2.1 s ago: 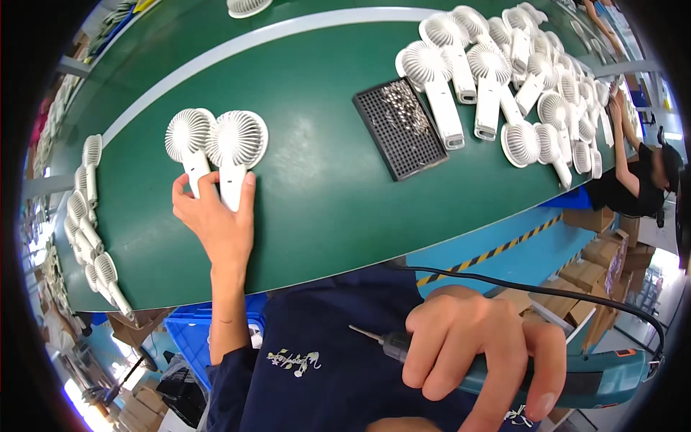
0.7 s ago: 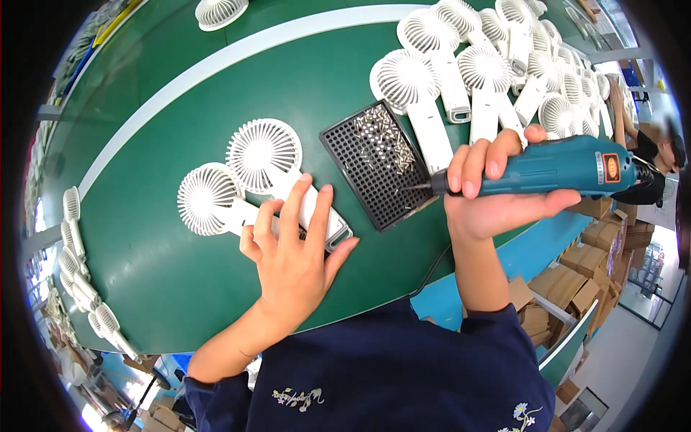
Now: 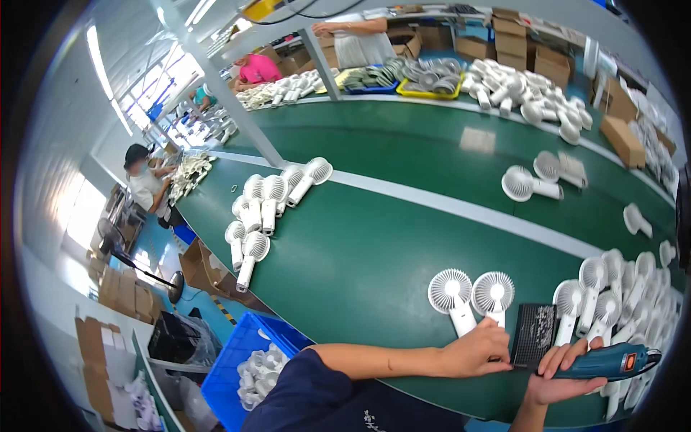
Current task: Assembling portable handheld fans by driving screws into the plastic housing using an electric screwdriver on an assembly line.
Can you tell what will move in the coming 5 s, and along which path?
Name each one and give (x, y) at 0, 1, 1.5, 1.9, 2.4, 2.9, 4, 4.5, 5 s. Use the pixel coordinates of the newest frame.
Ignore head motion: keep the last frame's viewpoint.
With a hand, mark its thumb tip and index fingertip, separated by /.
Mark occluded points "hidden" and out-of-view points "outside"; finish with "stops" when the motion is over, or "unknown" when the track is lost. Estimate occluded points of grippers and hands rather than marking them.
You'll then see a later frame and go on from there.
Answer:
teal electric screwdriver: (596, 364) (574, 356) (572, 359) (598, 325) (596, 333) (599, 333) (568, 368) (566, 361) (606, 354)
left hand: (505, 370)/(502, 363) (484, 352)/(500, 333) (488, 349)/(503, 331) (488, 349)/(504, 330) (497, 341)/(509, 323) (500, 334)/(514, 317) (485, 344)/(507, 325) unknown
right hand: (602, 377)/(596, 336) (578, 401)/(575, 328) (548, 409)/(555, 334) (604, 360)/(598, 288) (609, 366)/(605, 297) (611, 364)/(604, 299) (561, 412)/(568, 331) (557, 404)/(563, 323) (613, 398)/(625, 316)

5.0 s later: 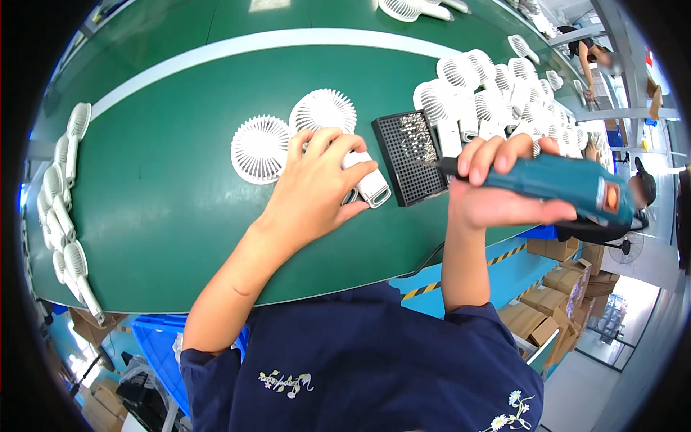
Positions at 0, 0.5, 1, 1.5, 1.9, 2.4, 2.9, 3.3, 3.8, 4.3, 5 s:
teal electric screwdriver: (538, 181) (512, 135) (526, 172) (517, 176) (496, 182) (485, 171) (477, 166) (485, 171) (488, 178) (474, 173) (514, 144)
white handheld fan: (275, 161) (272, 159) (281, 172) (291, 173) (266, 177) (275, 167) (284, 170) (285, 168) (287, 169) stops
white handheld fan: (338, 143) (333, 132) stops
left hand: (357, 204)/(373, 170) (355, 194)/(368, 155) (371, 194)/(375, 165) (374, 204)/(375, 195) (338, 220)/(344, 186) (343, 203)/(345, 185) (337, 206)/(343, 187) (335, 207)/(343, 183) (333, 203)/(341, 182) unknown
right hand: (570, 234)/(551, 134) (538, 160)/(492, 101) (562, 214)/(532, 127) (559, 216)/(511, 125) (518, 229)/(465, 130) (532, 216)/(481, 122) (520, 223)/(453, 114) (530, 232)/(465, 121) (533, 240)/(476, 114) (528, 235)/(453, 105) (551, 187)/(510, 99)

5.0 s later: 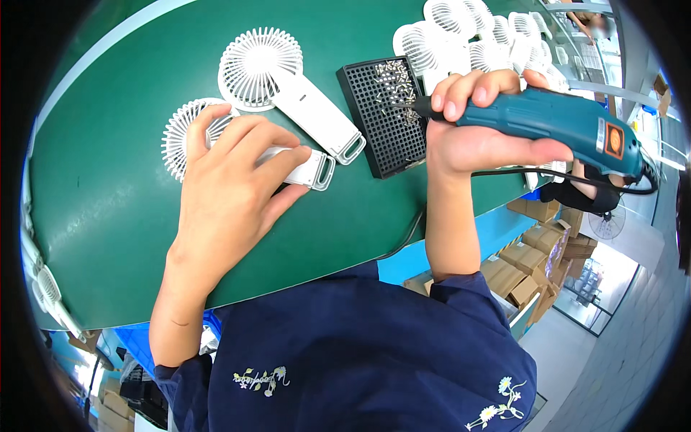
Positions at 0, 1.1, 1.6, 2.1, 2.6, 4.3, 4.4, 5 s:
teal electric screwdriver: (529, 122) (520, 193) (503, 253) (489, 194) (492, 200) (420, 209) (427, 207) (413, 189)
white handheld fan: (232, 149) (242, 149) (234, 153) (226, 157) (224, 159) outside stops
left hand: (289, 188)/(297, 158) (333, 215)/(321, 201) (294, 189)/(302, 160) (293, 183)/(301, 165) (294, 182)/(304, 163) outside outside (49, 161)/(39, 173)
right hand: (567, 182)/(530, 65) (594, 243)/(569, 125) (533, 329)/(547, 174) (529, 279)/(460, 109) (527, 287)/(471, 114) (430, 218)/(375, 194) (436, 222)/(384, 192) (444, 194)/(380, 173)

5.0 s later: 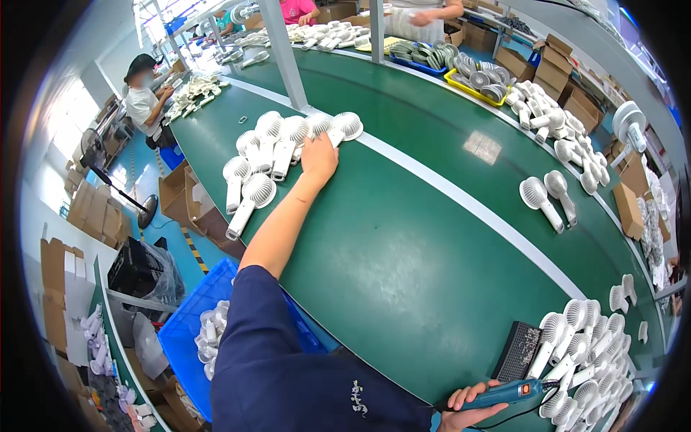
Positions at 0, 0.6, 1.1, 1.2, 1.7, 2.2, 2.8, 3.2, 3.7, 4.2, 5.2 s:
teal electric screwdriver: (499, 395) (498, 391) (499, 349) (419, 316) (165, 334) (202, 304) (472, 340) (567, 398) hidden hidden (553, 407)
white handheld fan: (288, 143) (299, 138) (409, 222) (421, 231) (436, 248) (436, 248) (436, 248) (425, 276) (444, 293) (460, 302) (460, 302)
white handheld fan: (340, 132) (325, 154) (429, 257) (438, 267) (445, 288) (445, 288) (445, 288) (446, 311) (463, 319) (487, 322) (487, 322)
white handheld fan: (253, 201) (253, 201) (253, 201) (253, 201) (258, 182) (258, 220) (402, 236) stops
white handheld fan: (235, 179) (235, 179) (235, 179) (235, 179) (242, 166) (249, 193) (398, 205) (391, 208) stops
left hand: (336, 151)/(323, 141) (325, 171)/(307, 158) (419, 276)/(412, 242) (430, 290)/(427, 248) (274, 190)/(242, 158) (261, 239)/(250, 218) (410, 264)/(416, 218) (435, 354)/(464, 325) (438, 360)/(465, 341) (451, 368)/(485, 349) (463, 382)/(486, 360)
right hand: (511, 406)/(491, 377) (510, 401)/(492, 375) (476, 369)/(490, 333) (397, 383)/(435, 312) (200, 400)/(213, 347) (203, 380)/(230, 321) (447, 387)/(488, 348) (583, 420)/(603, 379) unknown

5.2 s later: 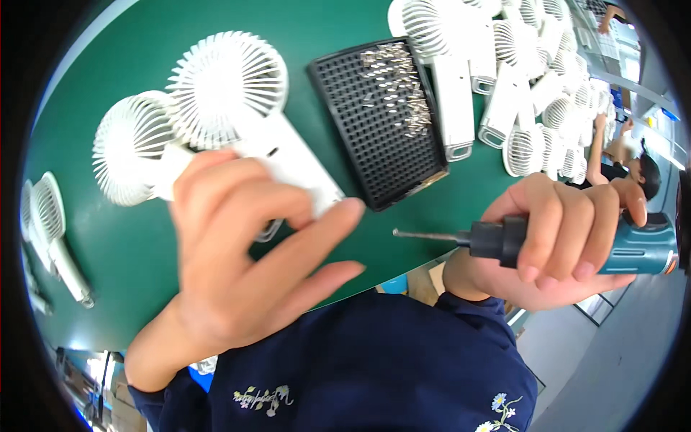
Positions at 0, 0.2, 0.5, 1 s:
teal electric screwdriver: (572, 243) (559, 237) (557, 275) (538, 292)
left hand: (329, 273)/(328, 210) (349, 264)/(359, 231) (345, 258)/(346, 241) (304, 221)/(315, 176)
right hand: (642, 277)/(642, 210) (640, 248)/(633, 183) (632, 323)/(639, 252) (575, 380)/(629, 258)

